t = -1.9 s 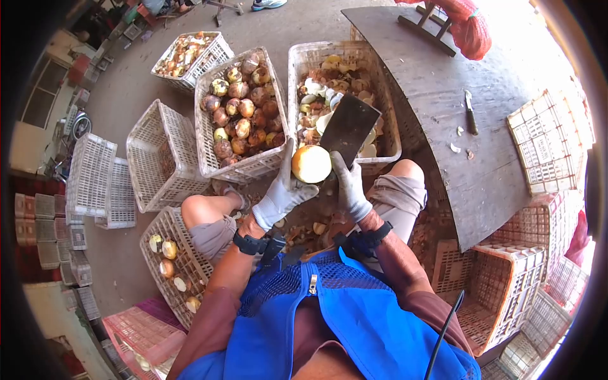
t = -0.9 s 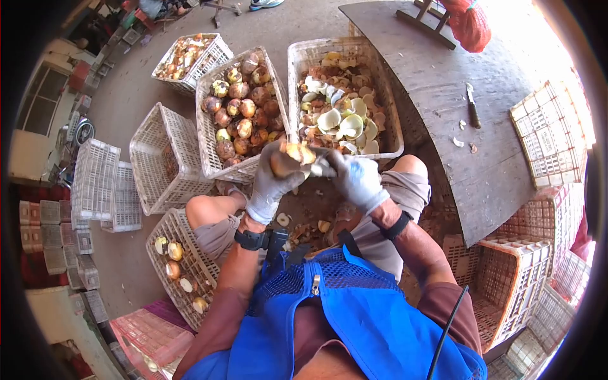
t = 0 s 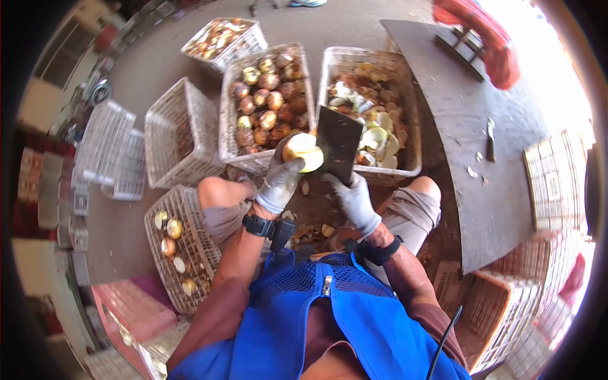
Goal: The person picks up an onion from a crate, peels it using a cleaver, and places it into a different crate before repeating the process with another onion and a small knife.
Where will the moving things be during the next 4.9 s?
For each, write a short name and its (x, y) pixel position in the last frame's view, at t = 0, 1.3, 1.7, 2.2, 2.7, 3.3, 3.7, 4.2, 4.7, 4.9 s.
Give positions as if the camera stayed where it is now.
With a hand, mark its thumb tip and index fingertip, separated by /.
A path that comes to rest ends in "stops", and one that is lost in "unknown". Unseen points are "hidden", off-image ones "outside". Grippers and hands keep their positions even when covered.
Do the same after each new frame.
cleaver: (338, 144) (353, 107) (362, 119) (362, 126) (355, 127) (353, 124) (319, 168) (323, 185) (373, 135) (396, 110)
pale yellow onion: (302, 153) (178, 279) stops
large golden onion: (268, 120) (268, 120) (268, 120) (268, 120) (265, 129) (288, 114) (334, 138) (333, 163) (335, 178) (329, 167)
left hand: (301, 159)/(302, 134) (169, 202)/(163, 193) (244, 129)/(244, 122) (275, 122)/(266, 109) (272, 126)/(261, 116) (281, 102)/(292, 106) (333, 141)/(340, 127) (324, 165)/(338, 156) (330, 176)/(341, 165) (327, 175)/(331, 146)
right hand: (326, 177)/(323, 172) (344, 127)/(347, 136) (354, 135)/(354, 143) (357, 138)/(357, 143) (352, 139)/(352, 143) (346, 145)/(347, 142) (354, 164)/(351, 150) (352, 191)/(353, 161) (358, 161)/(356, 168) (381, 129)/(389, 124)

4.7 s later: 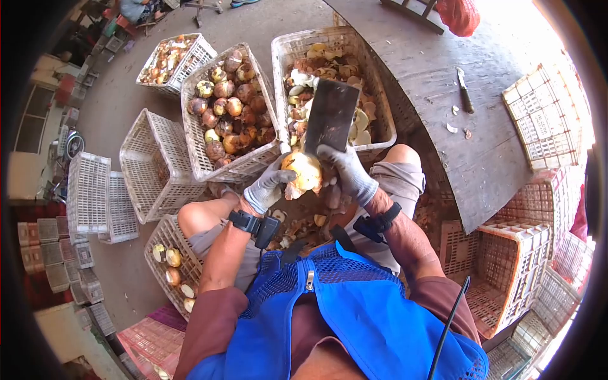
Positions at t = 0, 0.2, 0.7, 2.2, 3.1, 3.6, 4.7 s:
cleaver: (331, 118) (352, 84) (335, 128) (309, 114) (308, 141) (299, 149) (312, 153)
large golden onion: (301, 173) (292, 164) (308, 156) (273, 149) stops
left hand: (293, 174)/(306, 157) (290, 174)/(289, 142) (310, 178)/(292, 129) (267, 152)/(275, 139) (260, 155)/(273, 143) (280, 158)/(271, 142) (268, 158)/(274, 139)
right hand: (321, 150)/(322, 157) (341, 108)/(348, 100) (333, 147)/(327, 167) (322, 142)/(323, 133) (301, 176)/(300, 174) (304, 178)/(307, 146) (309, 180)/(313, 152)

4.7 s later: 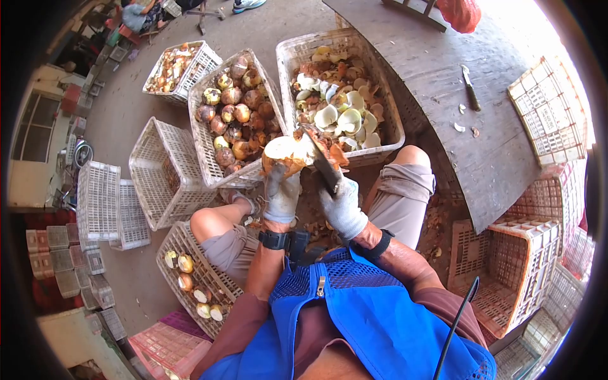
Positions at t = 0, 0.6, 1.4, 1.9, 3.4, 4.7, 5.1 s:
cleaver: (321, 159) (319, 142) (305, 160) (290, 187) (326, 140) (313, 149) (313, 140)
left hand: (278, 165)/(283, 145) (275, 173)/(279, 156) (267, 181)/(278, 159) (275, 169)/(283, 154) (278, 153)/(294, 145) (284, 162)/(297, 156) (284, 162)/(293, 151)
right hand: (319, 186)/(322, 158) (313, 174)/(312, 159) (315, 182)/(310, 149) (310, 185)/(309, 155) (319, 171)/(323, 142) (316, 176)/(314, 146) (322, 167)/(318, 139)

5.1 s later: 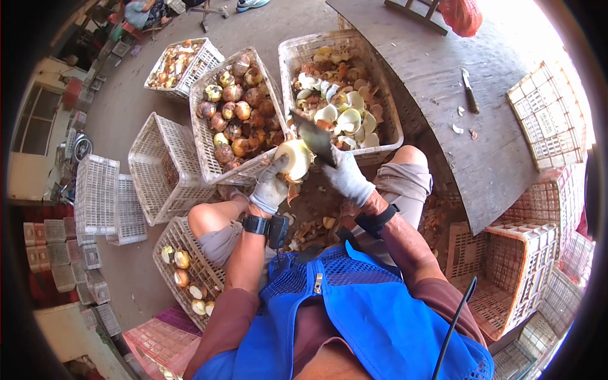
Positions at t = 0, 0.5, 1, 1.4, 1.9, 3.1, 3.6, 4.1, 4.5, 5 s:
cleaver: (313, 137) (302, 163) (308, 201) (307, 173) (327, 151) (325, 97) (328, 100) (344, 108) (337, 116) (343, 123)
large golden onion: (294, 160) (295, 175) (292, 177) (290, 188) (293, 133) (298, 154) (267, 157) (223, 171) (132, 341) outside
left hand: (284, 157)/(293, 148) (284, 168)/(296, 155) (290, 189)/(306, 164) (286, 184)/(300, 168) (289, 152)/(287, 129) (297, 157)/(293, 136) (252, 172)/(277, 143) (213, 178)/(223, 163) (138, 339)/(126, 347) outside
right hand: (321, 164)/(318, 136) (318, 173)/(309, 140) (324, 191)/(309, 164) (321, 187)/(307, 164) (314, 163)/(322, 144) (331, 122)/(332, 98) (338, 127)/(343, 103) (344, 131)/(343, 132) (334, 134)/(340, 144) (337, 138)/(336, 144)

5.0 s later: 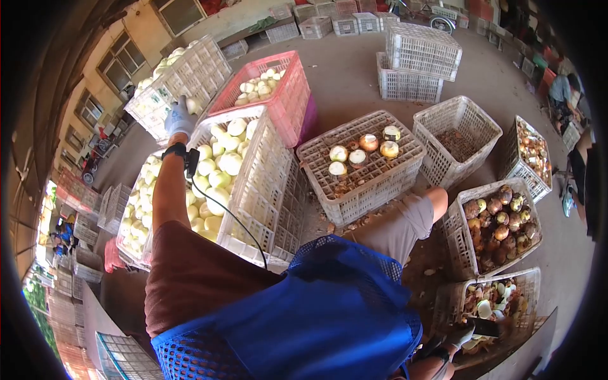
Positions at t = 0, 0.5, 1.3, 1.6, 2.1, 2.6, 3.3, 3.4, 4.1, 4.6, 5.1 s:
cleaver: (483, 327) (487, 324) (486, 324) (484, 323) (497, 307) (494, 305) (492, 309) (492, 309) (504, 305) (500, 319) (478, 298)
brown onion: (471, 209) (471, 209) (471, 209) (471, 209) (471, 209) (471, 209) (472, 209) (473, 208) (490, 290) (496, 293) (488, 279)
left hand: (194, 114)/(185, 99) (197, 148)/(189, 138) (396, 121)/(399, 110) (363, 139)/(365, 129) (451, 138)/(452, 139) (482, 201)/(490, 203) (476, 210)/(477, 215) (477, 211)/(477, 216) (488, 293)/(502, 286) (498, 296)/(502, 293) (481, 267)/(481, 281)
right hand: (474, 321)/(469, 320) (476, 316)/(472, 316) (479, 320)/(475, 320) (477, 320)/(474, 319) (487, 304)/(483, 303) (484, 302)/(480, 304) (483, 307)/(479, 310) (484, 307)/(480, 309) (496, 306)/(489, 300) (493, 314)/(506, 317) (478, 317)/(497, 313)

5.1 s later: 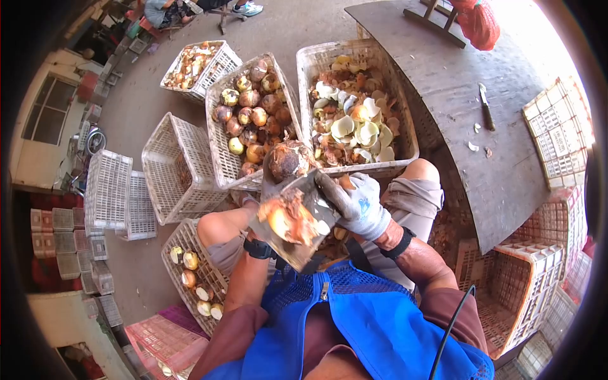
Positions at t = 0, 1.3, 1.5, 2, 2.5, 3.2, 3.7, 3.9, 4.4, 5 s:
cleaver: (295, 220) (348, 110) (345, 119) (357, 124) (302, 193) (334, 149) (359, 153) (332, 161) (313, 171) (346, 127)
brown onion: (290, 164) (291, 173) (301, 171) (310, 168) (295, 167) (300, 172) (296, 162) (302, 162) (292, 167) (161, 227)
left hand: (269, 193)/(290, 180) (282, 191)/(290, 158) (302, 195)/(296, 151) (299, 187)/(297, 144) (286, 179)/(288, 161) (305, 189)/(291, 154) (278, 162)/(296, 150) (288, 166)/(301, 152) (290, 176)/(287, 155) (157, 225)/(155, 224)
right hand: (326, 200)/(318, 175) (357, 132)/(366, 122) (335, 147)/(334, 150) (331, 157)/(331, 151) (336, 197)/(329, 171) (357, 165)/(359, 160) (337, 181)/(340, 169) (326, 189)/(327, 175) (326, 200)/(320, 182) (346, 148)/(350, 153)

